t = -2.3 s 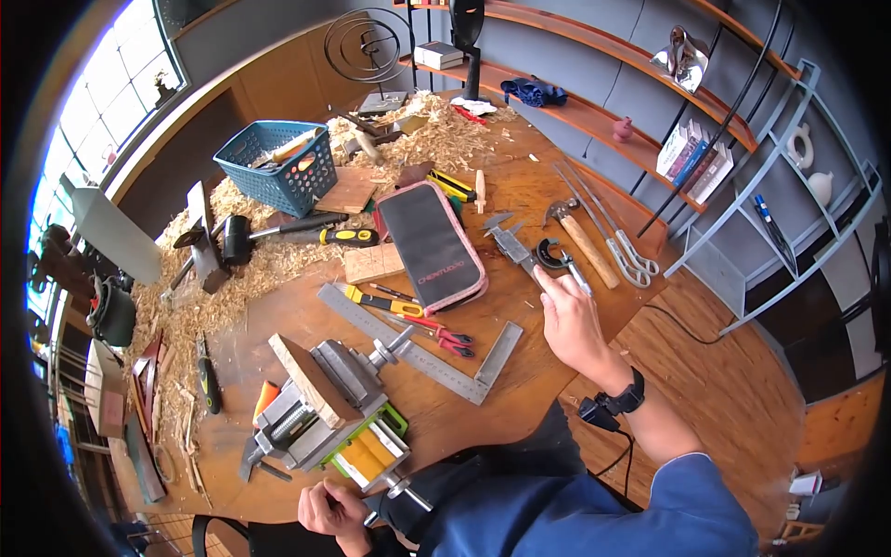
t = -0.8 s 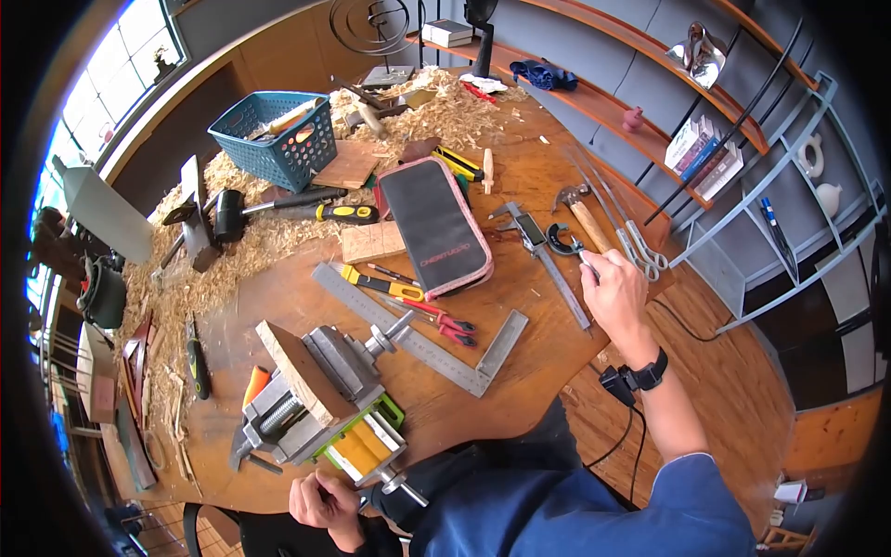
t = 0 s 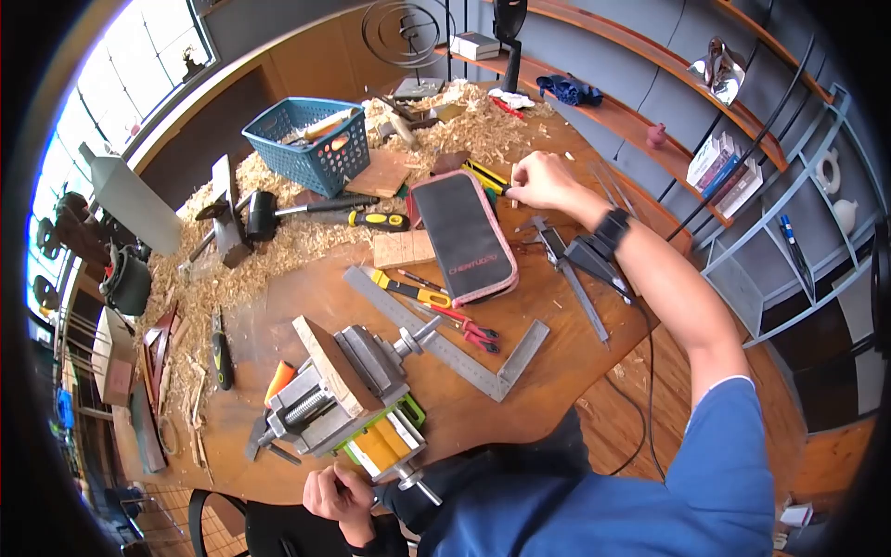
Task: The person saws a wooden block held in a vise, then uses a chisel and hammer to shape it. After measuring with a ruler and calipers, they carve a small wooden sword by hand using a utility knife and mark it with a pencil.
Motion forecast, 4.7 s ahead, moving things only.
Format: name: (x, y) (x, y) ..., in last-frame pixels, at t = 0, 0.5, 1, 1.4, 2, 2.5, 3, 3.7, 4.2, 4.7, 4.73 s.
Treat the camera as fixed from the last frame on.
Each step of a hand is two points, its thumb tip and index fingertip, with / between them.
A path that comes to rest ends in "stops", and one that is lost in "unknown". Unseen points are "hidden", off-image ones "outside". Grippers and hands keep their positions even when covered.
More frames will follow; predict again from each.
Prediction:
small carved wooden sword: (515, 189) (530, 161) (534, 163) stops
yellow and black long-bladed utility knife: (486, 177) (486, 177) (480, 173) (505, 162) (545, 137) (595, 156) (643, 239) (622, 207) stops
right hand: (510, 193)/(518, 186) (535, 172)/(542, 174) (505, 179)/(505, 174) (538, 166)/(539, 160) (585, 141)/(584, 140) (638, 185)/(632, 160) (656, 273)/(667, 262) (633, 234)/(644, 222) (560, 269)/(566, 245) (464, 248)/(471, 255) (465, 241)/(470, 246)

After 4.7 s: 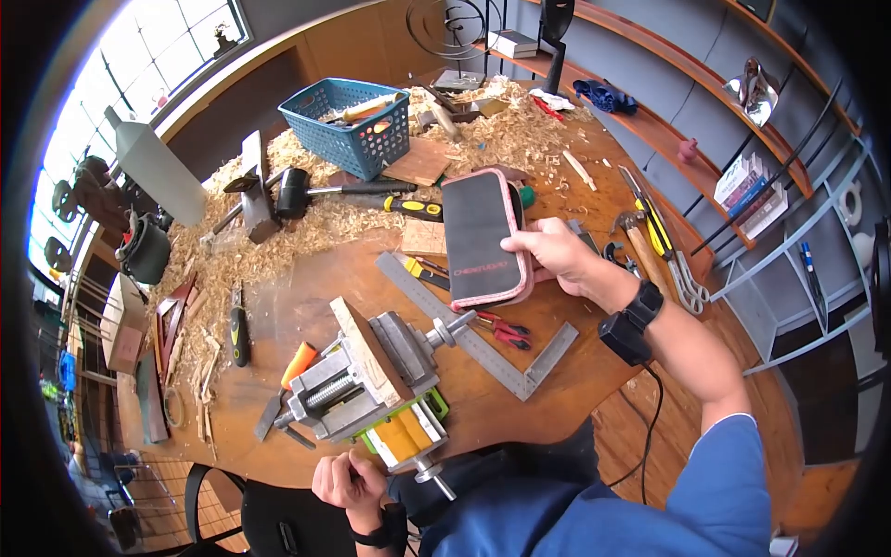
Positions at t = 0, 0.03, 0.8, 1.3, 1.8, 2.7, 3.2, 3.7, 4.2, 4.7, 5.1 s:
black zip pouch with pink trim: (486, 238) (486, 237) (533, 155) (527, 170) stops
pair of red-handled needle files: (503, 330) (503, 330) (503, 330) (504, 321) (528, 305) (582, 309) stops
left hand: (349, 453)/(354, 464) (349, 452)/(354, 463) (349, 450)/(354, 462) (348, 449)/(354, 461) (349, 449)/(355, 461) (362, 449)/(343, 442) (395, 407)/(366, 395) (389, 405)/(361, 394) (405, 405)/(378, 407) (384, 405)/(367, 405) (375, 410)/(365, 401)
right hand: (504, 244)/(509, 252) (505, 237)/(509, 243) (540, 148)/(560, 136) (510, 339)/(510, 315) (544, 322)/(536, 288) (571, 350)/(567, 340) stops

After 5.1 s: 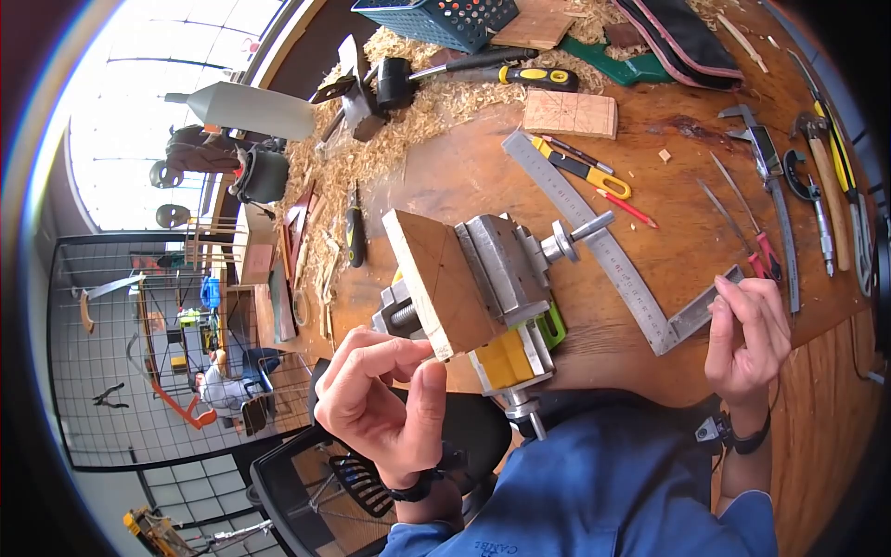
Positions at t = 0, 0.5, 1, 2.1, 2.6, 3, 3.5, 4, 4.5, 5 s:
steel try square: (614, 258) (614, 258) (611, 259) (633, 258) (614, 245) (633, 260) (637, 281) stops
grey, green and yellow bench vise: (477, 291) (477, 291) (477, 291) (452, 271) (457, 257) (449, 265) (442, 263) (453, 264) (483, 264) (510, 290)
thick square wooden block: (436, 284) (437, 280) (437, 280) (418, 277) (438, 271) (411, 274) (401, 281) (421, 278) (490, 273) (549, 295)
narrow saw with metal handle: (853, 212) (853, 212) (853, 212) (853, 212) (853, 212) (853, 212) (853, 212) (856, 213) hidden outside
left hand: (431, 356)/(419, 344) (405, 340)/(384, 322) (445, 391)/(434, 406) (390, 350)/(389, 341) (383, 361)/(373, 342) (383, 301)/(378, 282) (366, 305)/(366, 294) (432, 352)/(409, 298) (451, 349)/(413, 287) (466, 384)/(404, 317)
right hand: (727, 299)/(725, 277) (727, 299)/(724, 277) (677, 327)/(687, 304) (687, 320)/(707, 324) (685, 322)/(705, 330) (695, 327)/(717, 324) (832, 280)/(837, 290) (866, 237)/(870, 224) unknown

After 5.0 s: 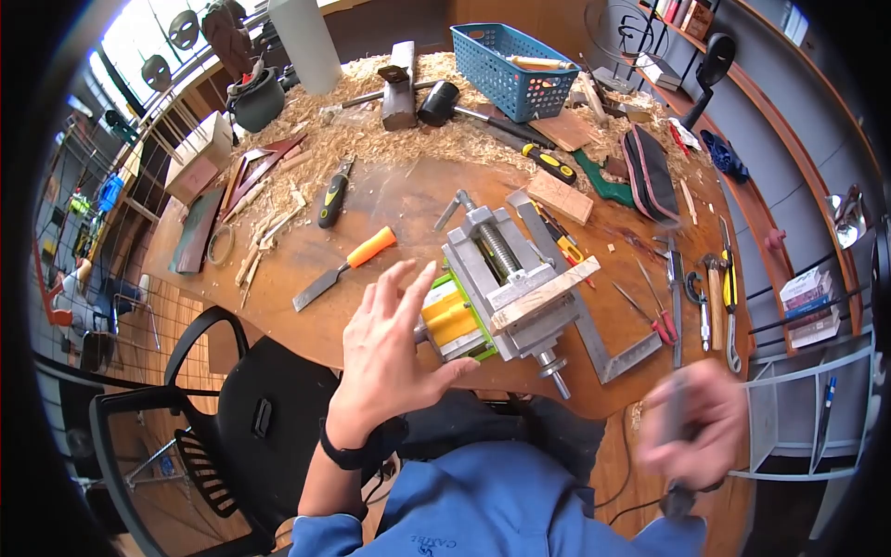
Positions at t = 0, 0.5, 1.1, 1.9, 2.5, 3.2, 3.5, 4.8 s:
narrow saw with metal handle: (677, 390) (497, 352) (507, 346) (502, 350) (529, 385) (547, 319) (547, 315) (696, 309)
flat file with black and yellow handle: (337, 189) (337, 189) (337, 189) (337, 189) (337, 189) (337, 189) (337, 189) (306, 156)
left hand: (452, 352)/(433, 269) (471, 320)/(463, 338) (487, 325)/(483, 344) (480, 321)/(489, 337) (528, 374)/(519, 355) (560, 402)/(514, 397) (561, 400)/(517, 397) (287, 151)/(279, 149)
right hand: (657, 453)/(667, 379) (543, 488)/(520, 457) (554, 512)/(525, 447) (560, 479)/(542, 481) (584, 479)/(594, 452) (587, 479)/(597, 446) (591, 478)/(599, 445) (678, 417)/(703, 389)

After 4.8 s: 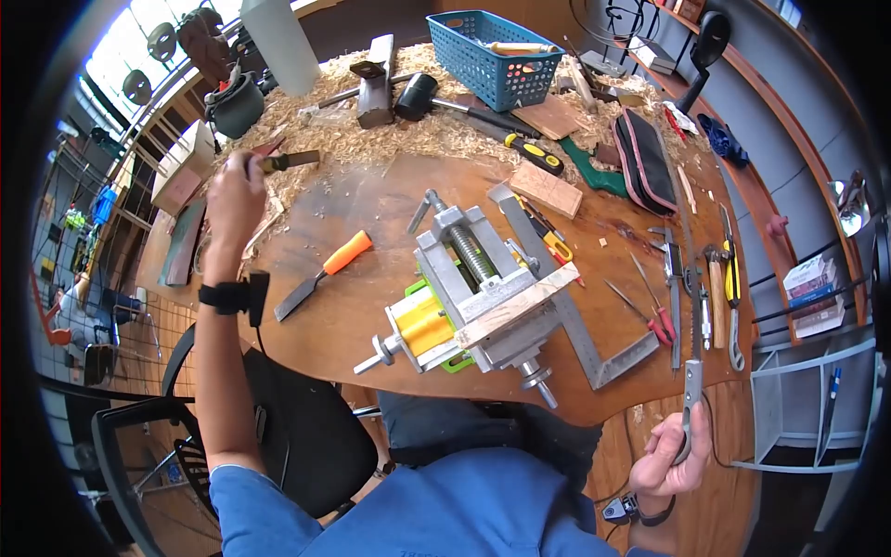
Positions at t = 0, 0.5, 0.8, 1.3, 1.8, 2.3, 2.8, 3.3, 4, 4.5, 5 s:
narrow saw with metal handle: (693, 313) (676, 299) (664, 299) (658, 304) (649, 309) (637, 309) (707, 285) (704, 279) (691, 278) (693, 270) (692, 268)
flat file with black and yellow handle: (278, 163) (283, 172) (300, 294) (286, 320) (268, 319) (249, 316) (221, 310) (216, 327) (268, 352) (218, 357) (227, 359)
left hand: (257, 160)/(251, 158) (205, 130)/(224, 139) (107, 229)/(150, 214) (100, 242)/(144, 234) (101, 239)/(138, 238) (102, 256)/(131, 247) (122, 272)/(106, 229) (118, 290)/(94, 244) (124, 293)/(149, 279) (132, 311)/(112, 280) (141, 316)/(114, 285)
right hand: (672, 431)/(700, 402) (664, 422)/(686, 393) (654, 425)/(674, 395) (651, 424)/(672, 396) (646, 419)/(664, 395) (640, 421)/(659, 397) (696, 375)/(712, 348) (705, 350)/(705, 323) (693, 329)/(700, 315) stops

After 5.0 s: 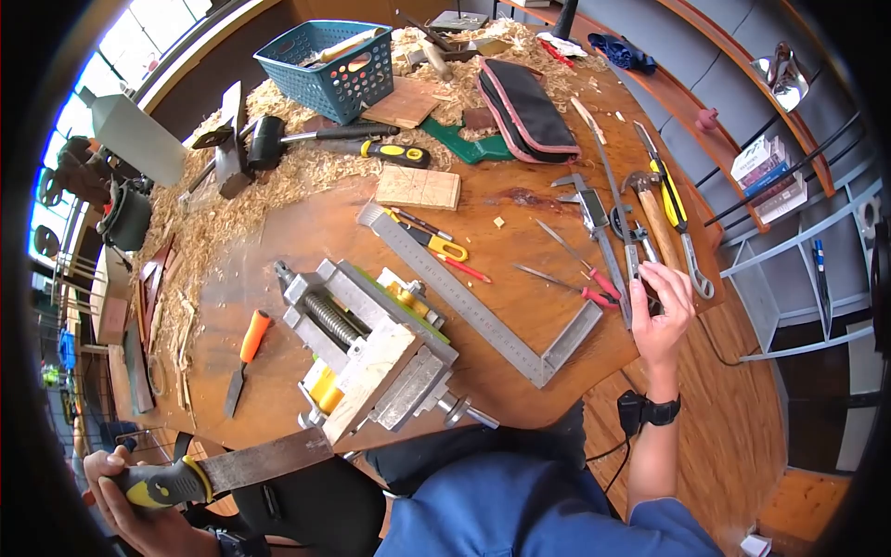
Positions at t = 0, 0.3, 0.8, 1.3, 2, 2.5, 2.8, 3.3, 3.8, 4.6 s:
flat file with black and yellow handle: (198, 479) (154, 435) (208, 329) (181, 342) (168, 519) hidden hidden hidden hidden hidden
left hand: (124, 473)/(95, 459) (98, 457)/(100, 430) (168, 411)/(188, 365) (113, 418)/(131, 374) unknown
right hand: (639, 282)/(645, 270) (647, 283)/(650, 267) (652, 284)/(653, 274) (654, 281)/(654, 272) (658, 281)/(659, 273) (293, 523)/(201, 423) (285, 505)/(238, 488) (296, 504)/(249, 495) (298, 502)/(252, 493) (297, 498)/(258, 490)

